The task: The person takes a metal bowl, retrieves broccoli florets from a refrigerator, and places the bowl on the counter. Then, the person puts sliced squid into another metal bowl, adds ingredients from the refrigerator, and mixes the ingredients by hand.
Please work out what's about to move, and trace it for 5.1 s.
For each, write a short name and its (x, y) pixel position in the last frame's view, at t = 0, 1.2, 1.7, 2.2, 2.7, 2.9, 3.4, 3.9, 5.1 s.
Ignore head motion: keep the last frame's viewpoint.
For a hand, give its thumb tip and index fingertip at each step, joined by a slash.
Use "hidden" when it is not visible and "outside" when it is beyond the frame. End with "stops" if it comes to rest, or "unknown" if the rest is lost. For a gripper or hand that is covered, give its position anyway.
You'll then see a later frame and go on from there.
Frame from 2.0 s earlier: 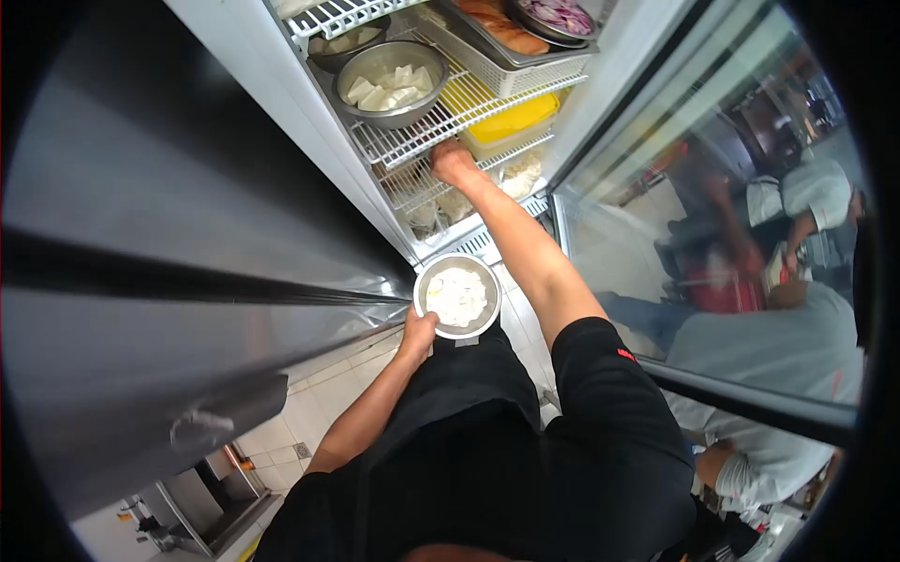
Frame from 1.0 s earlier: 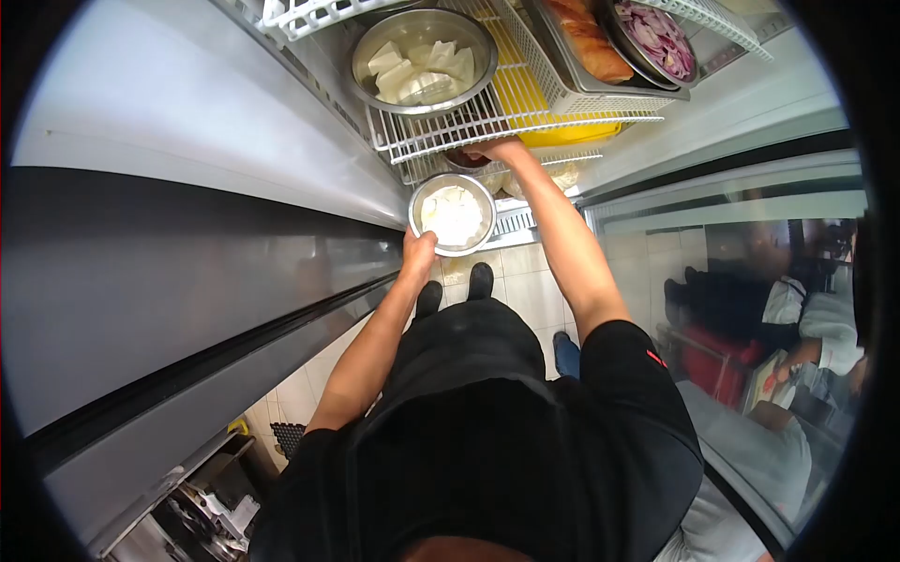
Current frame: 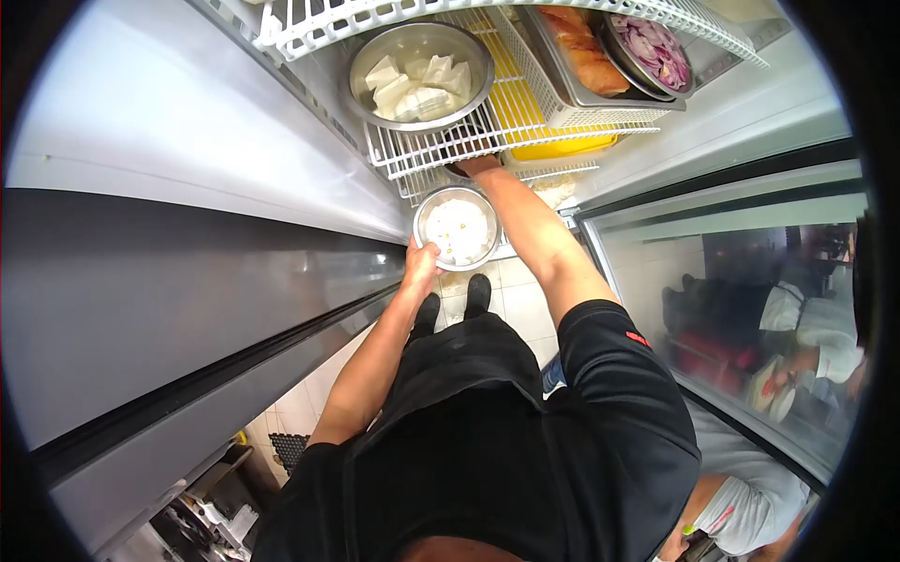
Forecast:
metal bowl of sliced squid: (457, 228) (561, 358) (453, 329) (450, 300) (457, 284) (484, 280) (591, 436) (574, 526) (489, 492)
glass refrigerator door: (731, 288) (731, 288) (731, 288) (731, 288) (731, 288) (731, 288) (731, 288) (766, 294) (465, 405)
left hand: (437, 246)/(431, 222) (536, 348)/(542, 329) (427, 332)/(433, 307) (423, 310)/(428, 288) (433, 293)/(434, 267) (462, 289)/(463, 262) (633, 416)/(647, 391) (708, 439)/(723, 425) (500, 486)/(504, 481)
right hand: (446, 132)/(449, 120) (591, 378)/(605, 377) (465, 143)/(466, 134) (466, 146)/(468, 137) (485, 198)/(487, 192) (511, 278)/(511, 269) (585, 460)/(584, 455) (554, 540)/(554, 535) (480, 493)/(504, 501)

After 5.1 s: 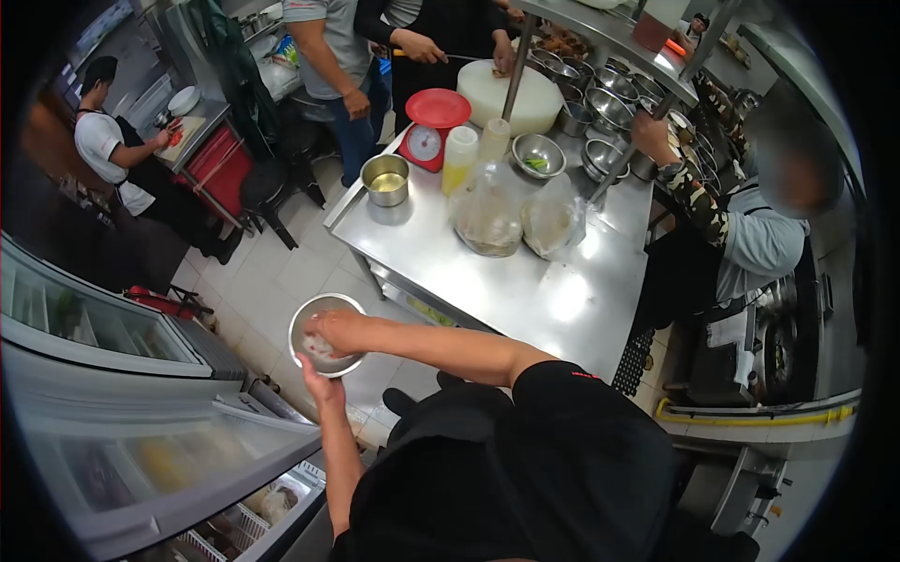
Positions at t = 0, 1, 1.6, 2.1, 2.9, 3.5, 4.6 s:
metal bowl of sliced squid: (329, 334) (352, 346) (358, 359) (441, 369) (481, 348) (443, 398) (422, 410)
left hand: (296, 351)/(312, 333) (314, 357)/(335, 337) (320, 364)/(339, 349) (419, 366)/(422, 358) (462, 345)/(459, 340) (418, 408)/(419, 397) (385, 430)/(399, 407)
right hand: (335, 343)/(312, 323) (358, 354)/(333, 340) (358, 361)/(343, 354) (449, 359)/(442, 354) (530, 317)/(536, 311) (445, 401)/(434, 392) (424, 424)/(391, 405)

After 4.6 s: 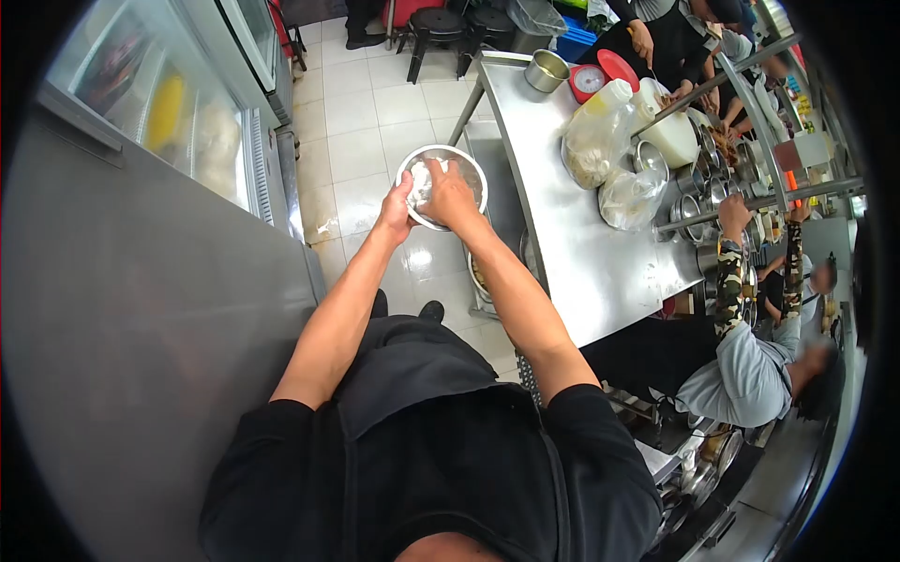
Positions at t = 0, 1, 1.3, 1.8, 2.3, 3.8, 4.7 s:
metal bowl of sliced squid: (442, 187) (462, 176) (463, 198) (469, 256) (446, 235) (495, 210) (517, 216)
left hand: (403, 168)/(425, 172) (432, 155)/(440, 157) (435, 178)/(447, 181) (456, 239)/(455, 241) (431, 217)/(432, 220) (475, 183)/(483, 192) (497, 186)/(511, 195)
right hand: (430, 199)/(427, 158) (454, 174)/(452, 150) (470, 192)/(469, 171) (529, 250)/(533, 252) (537, 253)/(543, 257) (482, 217)/(489, 184) (509, 220)/(512, 194)

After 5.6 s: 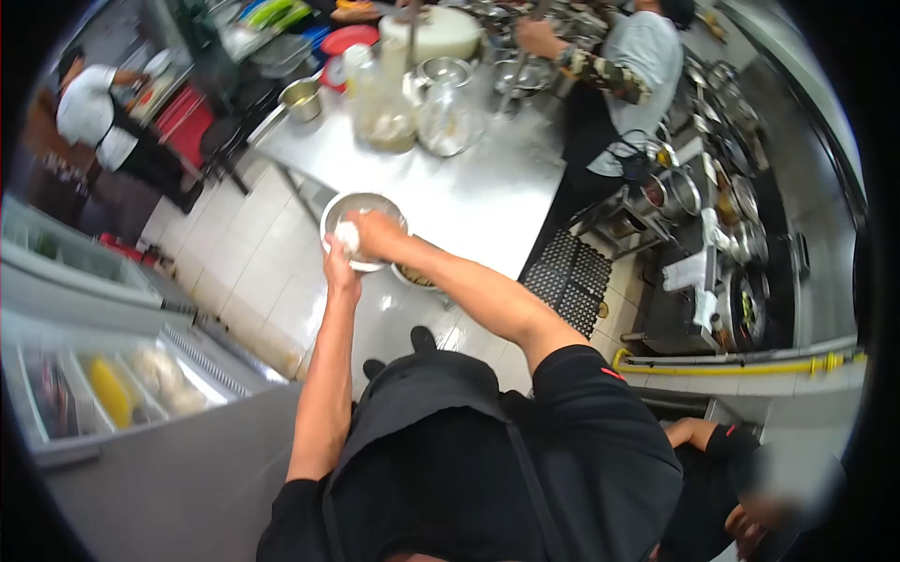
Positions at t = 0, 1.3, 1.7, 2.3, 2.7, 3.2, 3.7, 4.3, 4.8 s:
metal bowl of sliced squid: (363, 230) (381, 231) (386, 238) (396, 227) (399, 222) (395, 225) (404, 224) (466, 247) (489, 232)
left hand: (329, 230)/(344, 221) (343, 229)/(372, 223) (343, 229)/(365, 225) (351, 223)/(380, 218) (359, 219)/(375, 214) (352, 212)/(378, 213) (367, 213)/(388, 215) (436, 227)/(441, 226) (464, 195)/(478, 213)
right hand: (358, 240)/(353, 215) (382, 211)/(375, 200) (382, 262)/(378, 240) (385, 211)/(379, 201) (395, 244)/(381, 215) (387, 250)/(384, 233) (401, 230)/(386, 210) (446, 260)/(450, 234) (487, 258)/(479, 225)

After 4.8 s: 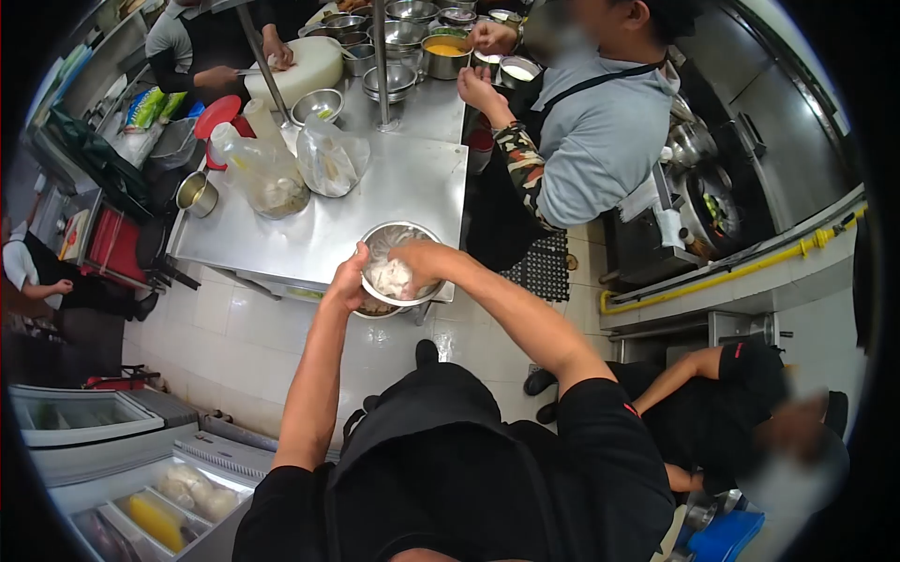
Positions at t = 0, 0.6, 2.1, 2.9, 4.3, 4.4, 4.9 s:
metal bowl of sliced squid: (402, 263) (436, 221) (450, 224) (383, 237) (534, 230) (536, 236) (527, 221)
left hand: (362, 238)/(386, 246) (398, 192)/(416, 206) (423, 203)/(433, 215) (360, 216)/(374, 223) (515, 203)/(519, 206) (515, 203)/(521, 208) (507, 190)/(512, 196)
right hand: (408, 291)/(389, 260) (431, 233)/(416, 208) (498, 203)/(497, 196) (412, 269)/(410, 269) (524, 236)/(533, 208) (523, 236)/(530, 212) (514, 237)/(513, 221)

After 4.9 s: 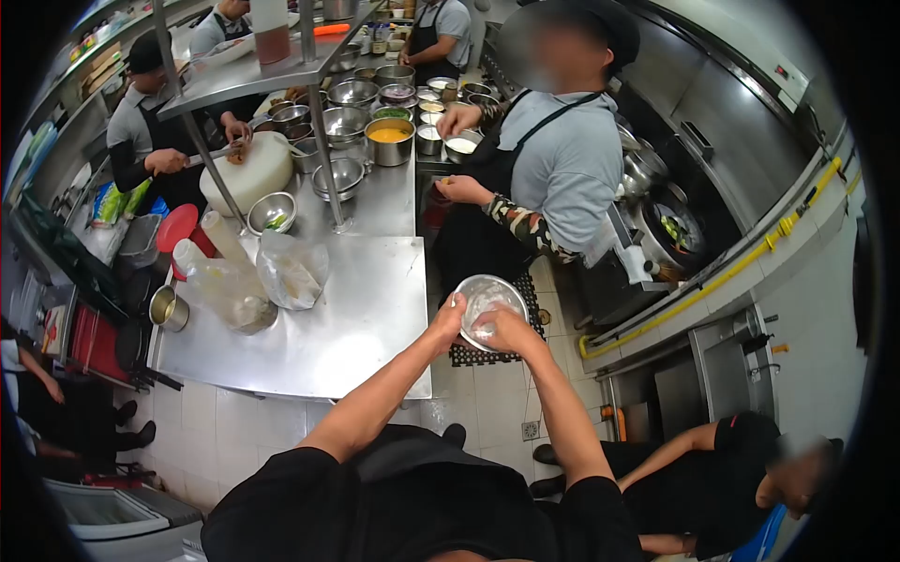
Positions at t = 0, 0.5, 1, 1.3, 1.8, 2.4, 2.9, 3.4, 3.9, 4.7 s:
metal bowl of sliced squid: (489, 312) (489, 317) (490, 324) (488, 322) (487, 320) (487, 324) (486, 328) (485, 319) (490, 324) (510, 327)
left hand: (464, 287)/(471, 289) (465, 303)/(464, 293) (464, 297)/(470, 298) (464, 303)/(464, 293) (462, 297)/(466, 292) (462, 299)/(471, 300) (462, 306)/(465, 300) (458, 297)/(469, 298) (463, 307)/(472, 310) (488, 305)/(496, 309)
right hand: (478, 330)/(475, 314) (480, 325)/(487, 306) (476, 348)/(468, 321) (475, 315)/(485, 302) (475, 314)/(477, 299) (476, 322)/(475, 317) (480, 320)/(488, 313) (498, 309)/(498, 294) (473, 337)/(478, 317) (494, 342)/(498, 333)

